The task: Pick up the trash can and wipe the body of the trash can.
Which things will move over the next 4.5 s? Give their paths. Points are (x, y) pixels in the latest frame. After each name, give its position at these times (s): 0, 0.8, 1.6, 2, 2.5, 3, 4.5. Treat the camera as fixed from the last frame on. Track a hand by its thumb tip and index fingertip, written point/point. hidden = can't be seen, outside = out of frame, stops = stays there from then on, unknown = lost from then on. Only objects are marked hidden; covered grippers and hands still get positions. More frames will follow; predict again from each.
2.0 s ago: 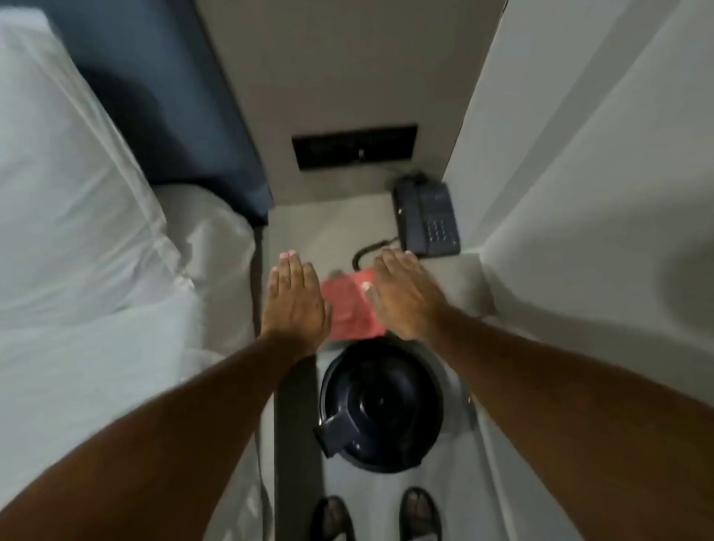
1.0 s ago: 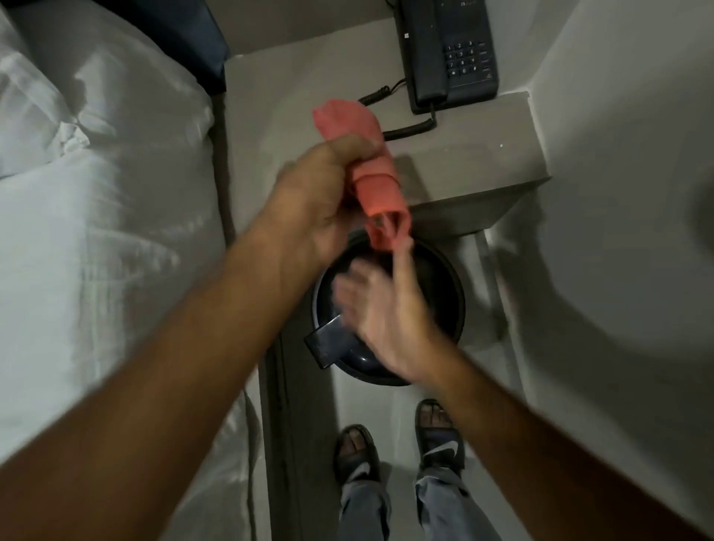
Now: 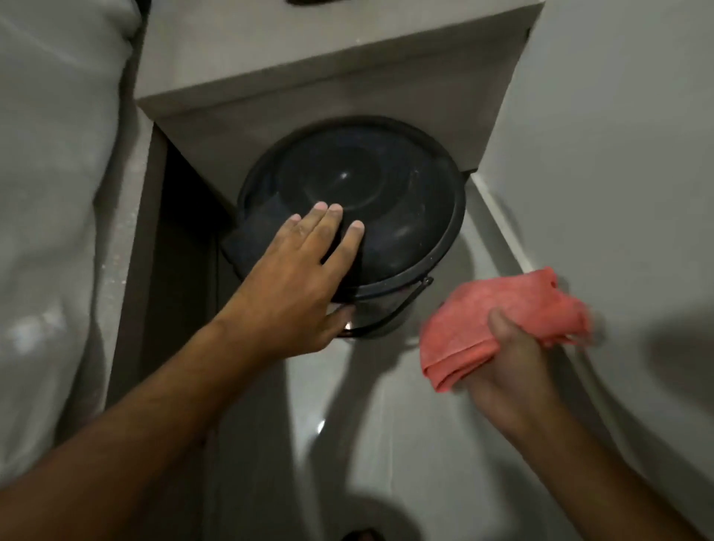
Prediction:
coral red rag: (496, 321) (435, 234) (364, 379) (369, 334) (444, 260) (403, 354) (458, 338)
black lidded pedal trash can: (355, 223) (359, 278) (372, 264) (371, 256) (369, 276) (380, 272) (359, 254)
left hand: (347, 309)/(349, 229) (355, 201)/(372, 138) (350, 198)/(373, 136) (327, 210)/(352, 139) (295, 238)/(328, 157) (330, 280)/(350, 195) (391, 323)/(431, 248)
right hand: (489, 307)/(454, 306) (401, 257)/(442, 203) (369, 403)/(349, 377) (376, 359)/(355, 324) (435, 288)/(445, 257) (386, 361)/(408, 330) (463, 319)/(444, 312)

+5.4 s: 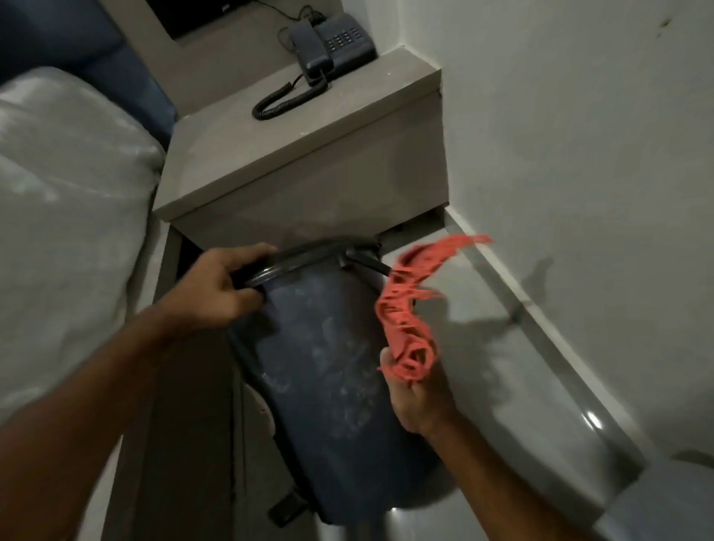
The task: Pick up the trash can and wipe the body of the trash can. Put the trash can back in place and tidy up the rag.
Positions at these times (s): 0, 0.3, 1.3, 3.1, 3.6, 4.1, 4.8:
coral red rag: (407, 307) (321, 336) (336, 371) (381, 324) (219, 142) outside (195, 22)
black lidded pedal trash can: (332, 379) (320, 430) (320, 309) (304, 323) (317, 276) (280, 207) (200, 60)
left hand: (266, 297)/(298, 257) (317, 319)/(317, 300) (297, 241)/(287, 207) (300, 330)/(266, 280) (342, 344)/(335, 300) unknown
right hand: (383, 341)/(391, 302) (323, 369)/(324, 310) (347, 392)/(310, 359) (369, 309)/(356, 297) unknown

